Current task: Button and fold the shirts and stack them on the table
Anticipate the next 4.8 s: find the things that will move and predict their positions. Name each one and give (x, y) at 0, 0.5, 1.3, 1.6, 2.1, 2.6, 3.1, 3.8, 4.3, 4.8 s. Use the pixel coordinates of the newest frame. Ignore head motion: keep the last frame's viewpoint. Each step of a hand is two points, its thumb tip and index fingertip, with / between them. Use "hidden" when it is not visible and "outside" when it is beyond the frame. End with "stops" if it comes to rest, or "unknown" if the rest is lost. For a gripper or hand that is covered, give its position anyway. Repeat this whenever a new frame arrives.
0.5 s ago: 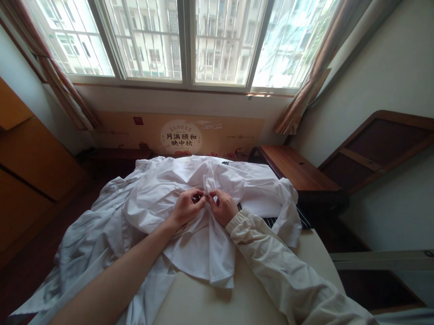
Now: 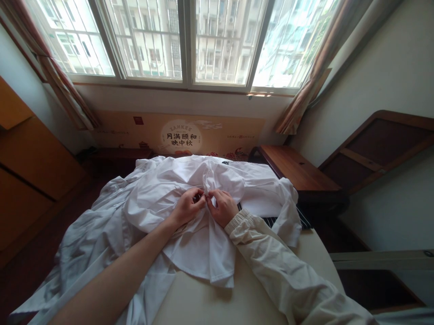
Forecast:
left hand: (206, 197)/(207, 199) (206, 197)/(208, 199) (206, 197)/(205, 196) (208, 199)/(206, 198) (207, 196)/(207, 196) (206, 195)/(207, 196) (207, 196)/(207, 197) (204, 192)/(204, 195) (191, 172)/(187, 171) unknown
right hand: (208, 199)/(207, 198) (209, 199)/(207, 201) (210, 199)/(209, 202) (210, 199)/(210, 202) (210, 198)/(209, 200) (210, 195)/(212, 202) (209, 196)/(211, 202) (209, 196)/(209, 201) (226, 181)/(230, 174) (241, 169)/(246, 172)

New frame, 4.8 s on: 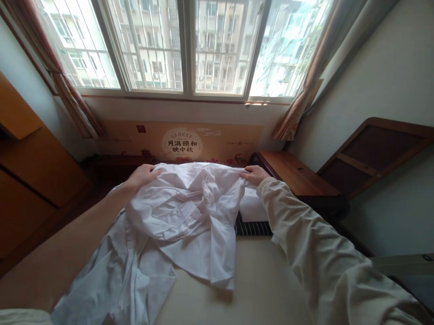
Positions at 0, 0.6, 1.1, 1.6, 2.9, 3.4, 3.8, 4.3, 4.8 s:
white button-up shirt: (192, 209) (200, 190) stops
right hand: (238, 175)/(243, 178) (248, 164)/(247, 156) (234, 208)/(236, 204) (232, 207)/(233, 204) (210, 203)/(212, 202) (218, 201)/(218, 197) (214, 201)/(212, 198) (210, 204)/(206, 202) (205, 207)/(202, 205)

